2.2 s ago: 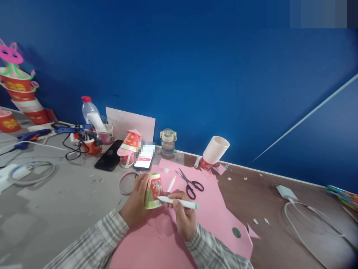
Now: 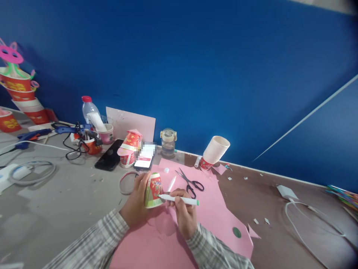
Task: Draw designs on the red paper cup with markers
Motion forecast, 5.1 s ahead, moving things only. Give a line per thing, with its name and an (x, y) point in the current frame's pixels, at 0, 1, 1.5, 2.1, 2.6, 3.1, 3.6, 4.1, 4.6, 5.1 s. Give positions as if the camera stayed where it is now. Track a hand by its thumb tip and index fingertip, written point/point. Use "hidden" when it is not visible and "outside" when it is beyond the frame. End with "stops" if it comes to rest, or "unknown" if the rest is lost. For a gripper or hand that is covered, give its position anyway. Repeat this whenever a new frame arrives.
white marker with green end: (179, 200) (179, 196) (176, 200) (172, 206) (179, 206) (183, 203) (180, 192) (176, 204) (168, 208) (177, 208)
left hand: (165, 205)/(150, 172) (163, 204)/(148, 172) (161, 208)/(147, 172) (165, 207)/(148, 172) (165, 206)/(151, 174) (165, 206)/(153, 175) (163, 206)/(148, 173) (164, 220)/(151, 174) (162, 205)/(151, 173) (164, 207)/(153, 175)
right hand: (177, 196)/(172, 196) (172, 196)/(172, 185) (170, 202)/(168, 188) (168, 203)/(163, 195) (177, 206)/(169, 195) (180, 198)/(172, 188) (175, 196)/(173, 184) (171, 202)/(167, 194) (165, 207)/(158, 202) (174, 208)/(165, 198)

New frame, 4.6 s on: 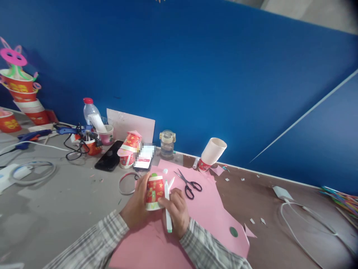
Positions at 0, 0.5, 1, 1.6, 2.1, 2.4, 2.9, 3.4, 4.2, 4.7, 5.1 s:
white marker with green end: (168, 207) (176, 206) (178, 203) (180, 205) (179, 201) (179, 201) (176, 200) (176, 201) stops
right hand: (165, 206)/(158, 201) (173, 207)/(165, 197) (175, 199)/(169, 194) (176, 200)/(170, 200) (178, 197)/(171, 194) (177, 197)/(170, 193) (174, 197)/(168, 193) (173, 197)/(167, 194) (178, 196)/(171, 195) (177, 196)/(171, 194) (177, 197)/(170, 197)

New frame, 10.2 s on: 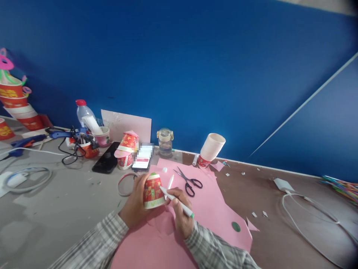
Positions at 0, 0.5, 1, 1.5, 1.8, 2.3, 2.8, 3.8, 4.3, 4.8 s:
white marker with green end: (177, 202) (177, 200) (182, 198) (181, 183) (171, 188) (172, 185) (197, 185) (183, 196) stops
white marker with yellow end: (171, 182) (171, 182) (171, 182) (171, 182) (169, 186) (167, 193) (187, 186) (176, 194) stops
right hand: (175, 197)/(167, 193) (175, 196)/(167, 193) (177, 193)/(174, 184) (175, 186)/(172, 176) (169, 193)/(162, 185) (172, 191)/(165, 187) (186, 183)/(188, 185) (176, 195)/(174, 195) stops

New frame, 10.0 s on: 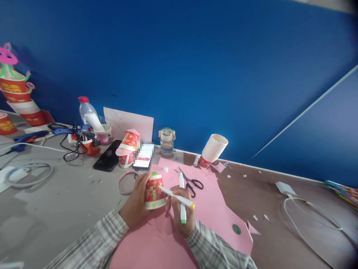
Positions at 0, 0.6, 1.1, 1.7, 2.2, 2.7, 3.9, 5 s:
right hand: (172, 197)/(172, 196) (173, 197)/(172, 197) (174, 197)/(173, 197) (173, 198)/(172, 198) (173, 198)/(172, 198) (173, 199)/(172, 198) (181, 192)/(178, 192) (176, 200)/(174, 199)

